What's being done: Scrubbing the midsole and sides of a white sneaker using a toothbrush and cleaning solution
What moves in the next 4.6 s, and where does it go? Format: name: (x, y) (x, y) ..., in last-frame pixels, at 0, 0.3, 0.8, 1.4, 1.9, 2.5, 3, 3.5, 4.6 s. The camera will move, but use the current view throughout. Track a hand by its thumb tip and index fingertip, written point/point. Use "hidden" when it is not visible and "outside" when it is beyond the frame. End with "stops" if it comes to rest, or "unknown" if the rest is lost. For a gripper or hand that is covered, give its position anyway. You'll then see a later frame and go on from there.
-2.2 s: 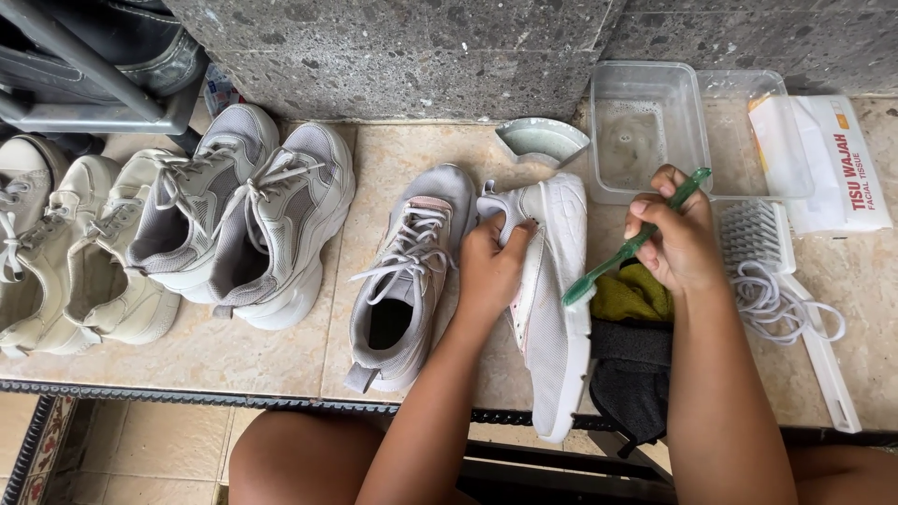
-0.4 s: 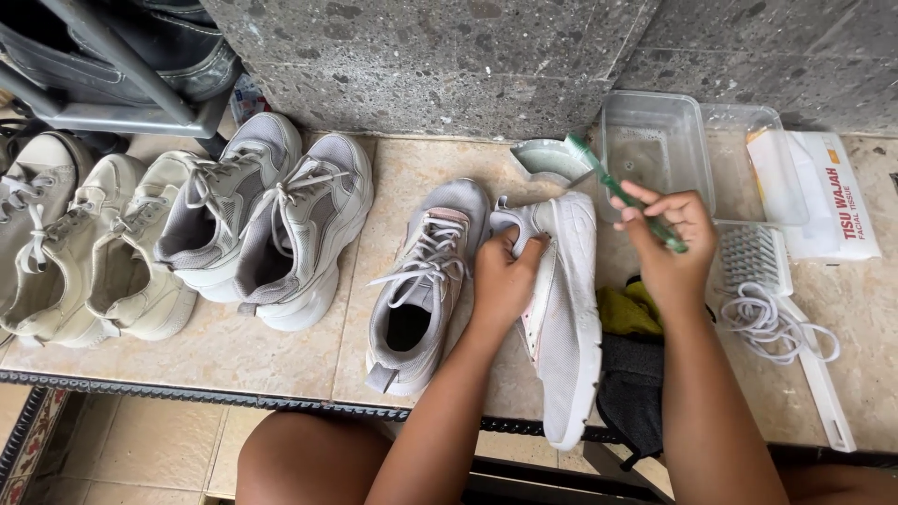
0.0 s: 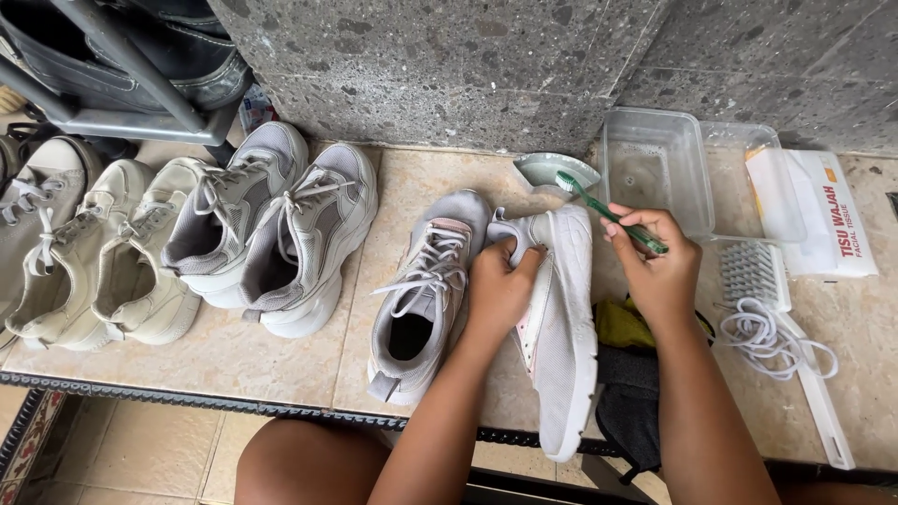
green toothbrush: (612, 215) (606, 216) (686, 209) (650, 282) (644, 287) (639, 291) (640, 294) (637, 296) (624, 303)
right hand: (612, 225)/(621, 224) (608, 226)/(613, 224) (717, 214)/(742, 220) (676, 232)/(651, 191) (665, 237)/(641, 192) (662, 240)/(634, 193) (666, 241)/(637, 195) (663, 246)/(633, 196) (643, 257)/(616, 213)

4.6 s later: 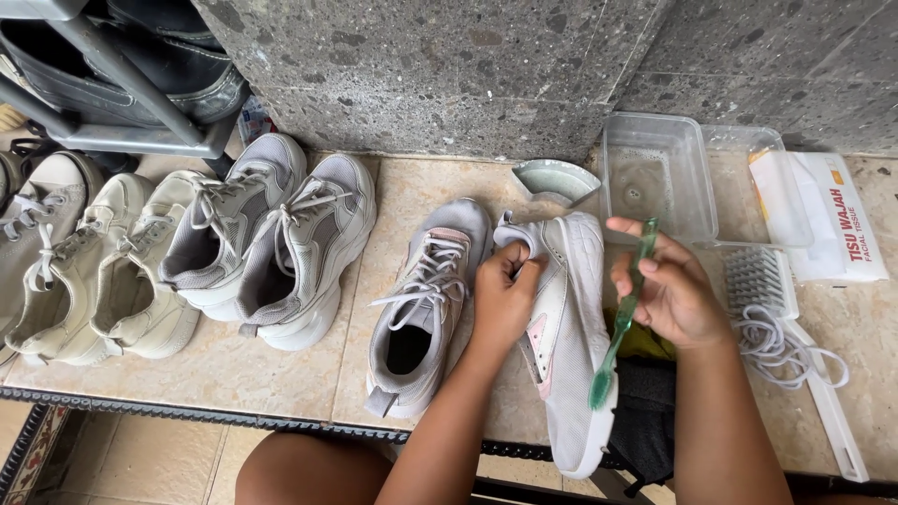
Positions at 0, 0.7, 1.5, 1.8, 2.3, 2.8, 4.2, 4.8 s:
green toothbrush: (626, 311) (632, 299) (658, 282) (661, 270) (682, 235) (693, 240) (691, 238) (694, 245)
left hand: (539, 260)/(530, 279) (538, 259)/(530, 280) (538, 257)/(512, 280) stops
right hand: (644, 264)/(616, 219) (654, 259)/(641, 234) (686, 248)/(696, 235) (692, 244)/(703, 229) (723, 228)/(746, 222) (739, 231)/(756, 228) (750, 213)/(755, 198) (754, 217)/(757, 199)

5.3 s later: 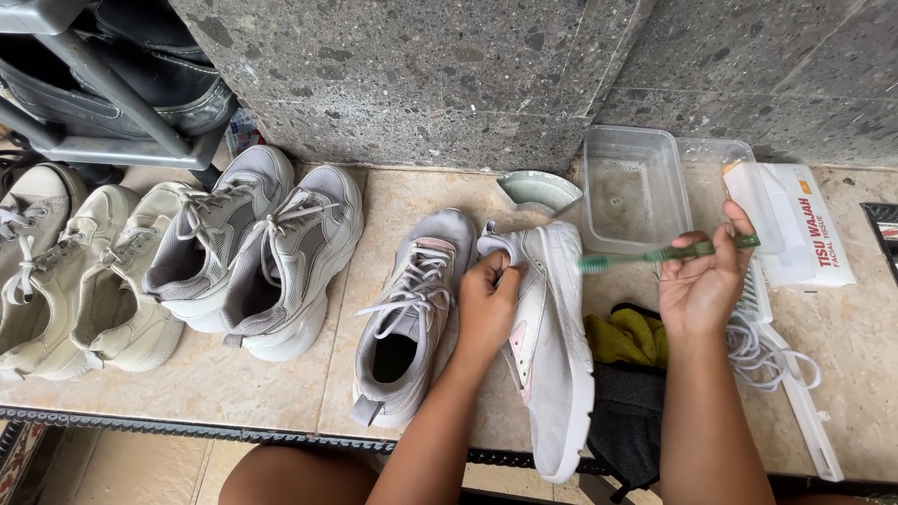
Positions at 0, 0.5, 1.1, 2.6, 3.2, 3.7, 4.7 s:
green toothbrush: (668, 254) (664, 250) (665, 252) (654, 236) (657, 234) (656, 255) (636, 285)
right hand: (723, 227)/(729, 206) (717, 221)/(721, 212) (720, 220)/(727, 210) (704, 219)/(719, 214) (712, 220)/(719, 226) (701, 222)/(710, 222) (661, 244)/(682, 237)

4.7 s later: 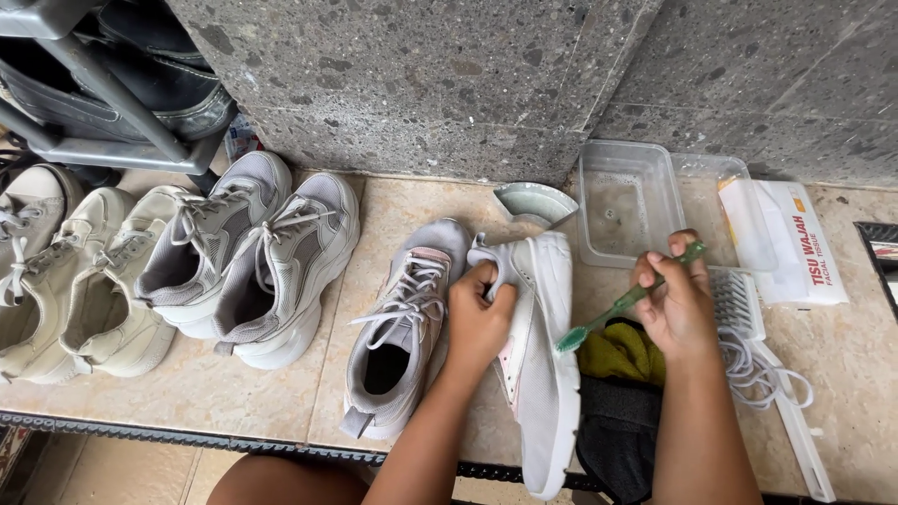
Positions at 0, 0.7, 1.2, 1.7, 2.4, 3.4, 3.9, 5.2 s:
green toothbrush: (631, 297) (611, 332) (609, 325) (604, 325) (615, 320) (591, 343) (609, 352) (615, 335)
left hand: (503, 287)/(500, 299) (506, 284)/(502, 299) (513, 284)/(506, 294) (514, 284)/(507, 293) (530, 282)/(495, 298) stops
right hand: (657, 257)/(677, 251) (610, 269)/(626, 264) (611, 270)/(623, 266) (608, 265)/(618, 261) (621, 263)/(600, 248) (590, 307)/(583, 262) (604, 308)/(598, 267) (616, 303)/(618, 272)

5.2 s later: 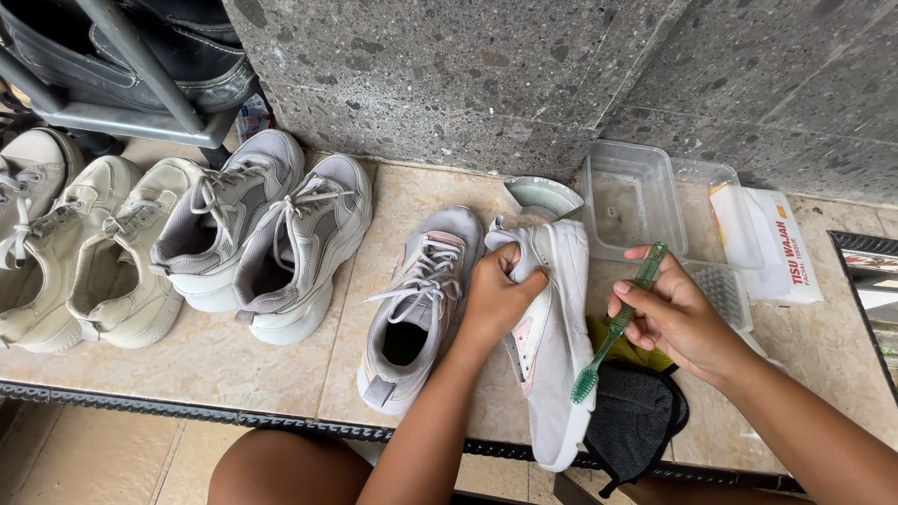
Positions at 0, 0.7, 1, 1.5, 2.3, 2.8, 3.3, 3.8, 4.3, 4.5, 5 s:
green toothbrush: (620, 321) (623, 317) (631, 305) (621, 317) (631, 306) (610, 201) (593, 206) (702, 166) (668, 242) (746, 298) (695, 281)
right hand: (622, 291)/(624, 263) (623, 289)/(625, 245) (634, 277)/(637, 239) (621, 285)/(619, 259) (638, 274)/(643, 251) (604, 205)/(637, 211) (584, 206)/(608, 213) (685, 167)/(729, 146) (696, 229)/(708, 222) (778, 299)/(767, 313) (711, 267)/(718, 273)

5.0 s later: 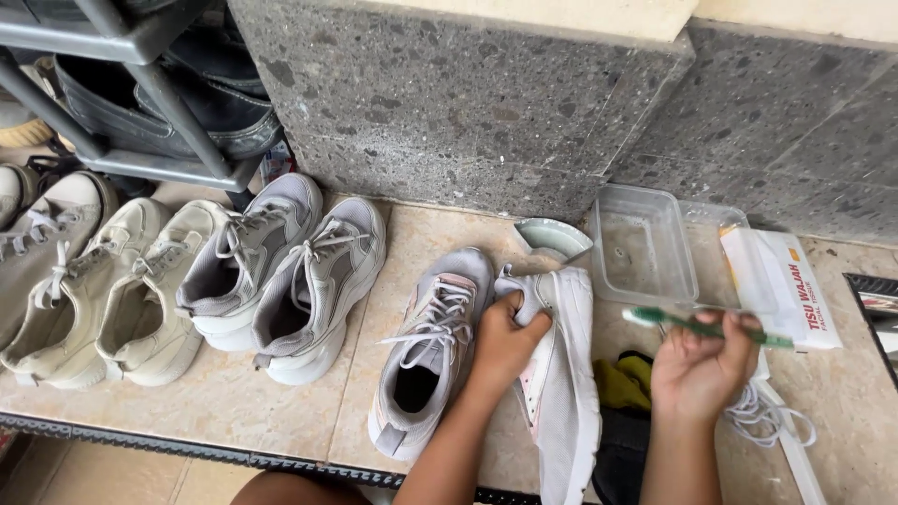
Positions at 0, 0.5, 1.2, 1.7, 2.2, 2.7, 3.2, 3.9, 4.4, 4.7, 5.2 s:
green toothbrush: (709, 328) (766, 257) (682, 276) (669, 277) (665, 278) (659, 279) (656, 273) (651, 281) stops
white sneaker without laces: (558, 384) (563, 366) (563, 358) (563, 364) (563, 376) stops
right hand: (725, 314)/(732, 322) (791, 238)/(801, 248) (683, 265)/(699, 261) (665, 267)/(687, 240) (662, 265)/(686, 241) (661, 265)/(673, 243) (661, 260)/(690, 232) (653, 266)/(689, 225) (647, 269)/(677, 230) (650, 263)/(684, 230) (647, 263)/(676, 230)

